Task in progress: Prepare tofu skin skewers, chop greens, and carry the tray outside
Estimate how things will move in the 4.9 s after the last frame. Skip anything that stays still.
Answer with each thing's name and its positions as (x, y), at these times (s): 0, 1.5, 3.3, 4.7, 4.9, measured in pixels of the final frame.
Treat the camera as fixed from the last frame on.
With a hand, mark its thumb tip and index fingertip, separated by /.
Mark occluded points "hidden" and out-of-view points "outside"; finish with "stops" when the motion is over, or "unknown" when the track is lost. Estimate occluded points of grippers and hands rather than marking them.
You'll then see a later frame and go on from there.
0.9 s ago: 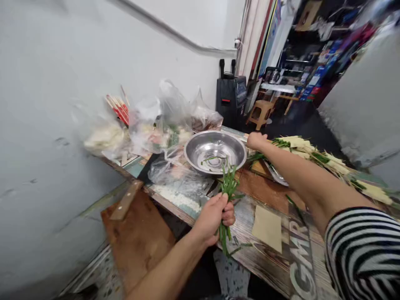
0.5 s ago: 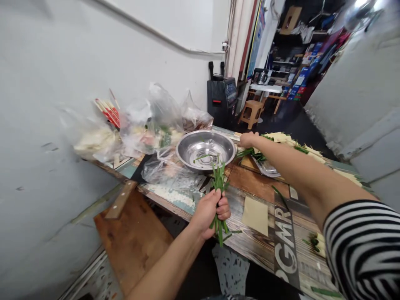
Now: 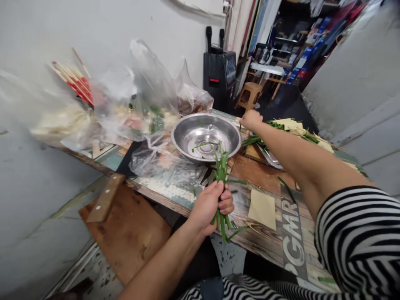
bunch of green chives: (221, 192) (249, 221) (310, 203) (299, 216) (302, 213)
left hand: (223, 181)/(226, 187) (258, 201)/(262, 209) (288, 203)/(284, 198) (287, 216)/(284, 216) (291, 215)/(289, 213)
right hand: (243, 113)/(247, 114) (286, 232)/(277, 228) (318, 235)/(321, 217) (304, 225)/(306, 229) (311, 224)/(320, 230)

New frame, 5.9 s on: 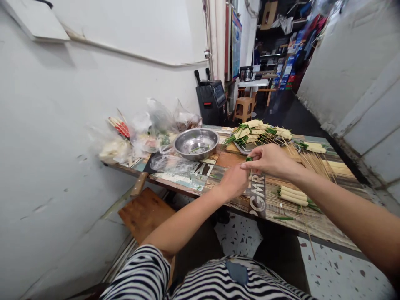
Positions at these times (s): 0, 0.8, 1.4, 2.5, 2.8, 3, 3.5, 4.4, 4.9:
bunch of green chives: (249, 161) (243, 162) (231, 145) (239, 148) (243, 156) (239, 164) (242, 178) (241, 189) hidden
pale yellow tofu skin sheet: (238, 183) (238, 183) (238, 183) (238, 183) (238, 183) (238, 183) (238, 183) (238, 174) (237, 174)
left hand: (246, 172)/(250, 173) (253, 156)/(258, 161) (234, 140)/(234, 143) (239, 154)/(242, 159) (244, 160)/(239, 162) (247, 169)/(238, 170) (242, 178)/(244, 181) (239, 185)/(239, 191) (240, 192)/(237, 191)
right hand: (239, 166)/(250, 167) (239, 149)/(255, 156) (232, 160)/(240, 166) (241, 163)/(243, 164) (242, 159)/(251, 151) (243, 166)/(239, 157) (244, 179)/(243, 181) (242, 188)/(243, 190) (242, 192)/(242, 193)

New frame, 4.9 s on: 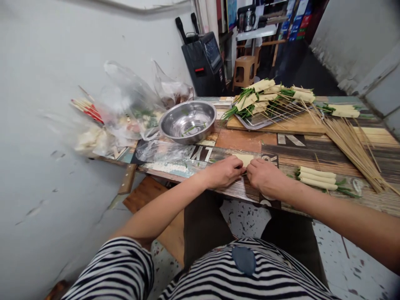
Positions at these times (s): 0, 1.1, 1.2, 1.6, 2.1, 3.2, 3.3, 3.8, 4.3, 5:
left hand: (248, 180)/(244, 179) (245, 171)/(245, 173) (244, 170)/(244, 172) (243, 171)/(243, 169) (237, 171)/(239, 172) (235, 167)/(237, 167) (236, 168)/(237, 167) (239, 169)/(235, 173) (235, 167)/(237, 168) (232, 165)/(235, 162)
right hand: (250, 177)/(250, 178) (246, 169)/(248, 172) (246, 171)/(244, 171) (245, 174)/(245, 174) (244, 171)/(247, 175) (247, 170)/(246, 174) (247, 170)/(246, 173) (247, 168)/(246, 173) (245, 165)/(249, 169) (242, 168)/(243, 169)

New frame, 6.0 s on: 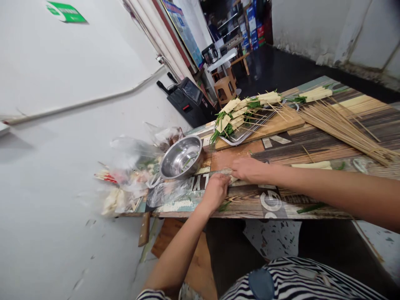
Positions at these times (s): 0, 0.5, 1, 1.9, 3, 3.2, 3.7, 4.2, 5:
bunch of green chives: hidden hidden (246, 160) (287, 152) (288, 151) (288, 152) (283, 149) stops
pale yellow tofu skin sheet: (231, 177) (232, 176) (238, 171) (277, 161) stops
skewer of tofu skin rolls: (312, 166) (312, 166) (312, 166) (318, 190) (311, 188) (311, 188) (303, 181) (286, 167) (289, 166)
left hand: (230, 179)/(233, 183) (234, 179)/(233, 177) (236, 176)/(237, 178) (274, 165)/(272, 167) (274, 165)/(274, 168) (274, 165)/(274, 168) (274, 165)/(273, 170) (274, 164)/(272, 172) (291, 182)/(279, 168)
right hand: (235, 175)/(237, 178) (238, 172)/(241, 174) (348, 207)/(355, 204) (391, 225)/(369, 211) (377, 222)/(358, 209) (377, 222)/(357, 209) (363, 208)/(348, 199) (328, 185)/(320, 183) unknown

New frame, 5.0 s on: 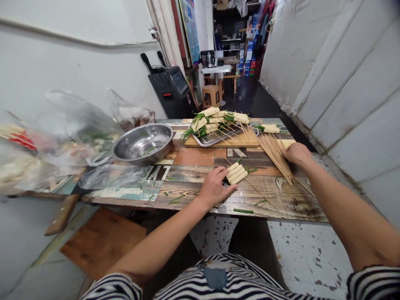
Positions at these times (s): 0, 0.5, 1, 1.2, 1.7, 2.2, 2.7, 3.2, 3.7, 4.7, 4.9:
single bamboo skewer: hidden hidden hidden (262, 175) (258, 200) (256, 199) (255, 198) (253, 197) (255, 199) (253, 195) (252, 194)

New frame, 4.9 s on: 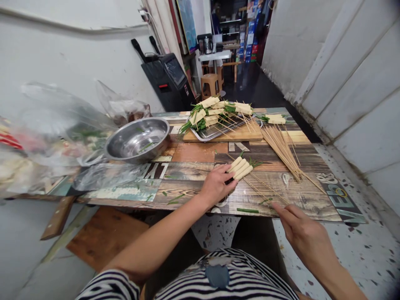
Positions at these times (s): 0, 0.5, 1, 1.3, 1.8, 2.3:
single bamboo skewer: (256, 193) (253, 187) (249, 182) (247, 179) (242, 176) (237, 170)
right hand: (283, 215)/(273, 204) (275, 205)/(266, 197) (269, 198)/(259, 190) (266, 193)/(257, 187) (259, 189)/(250, 182) (253, 183)/(245, 177)

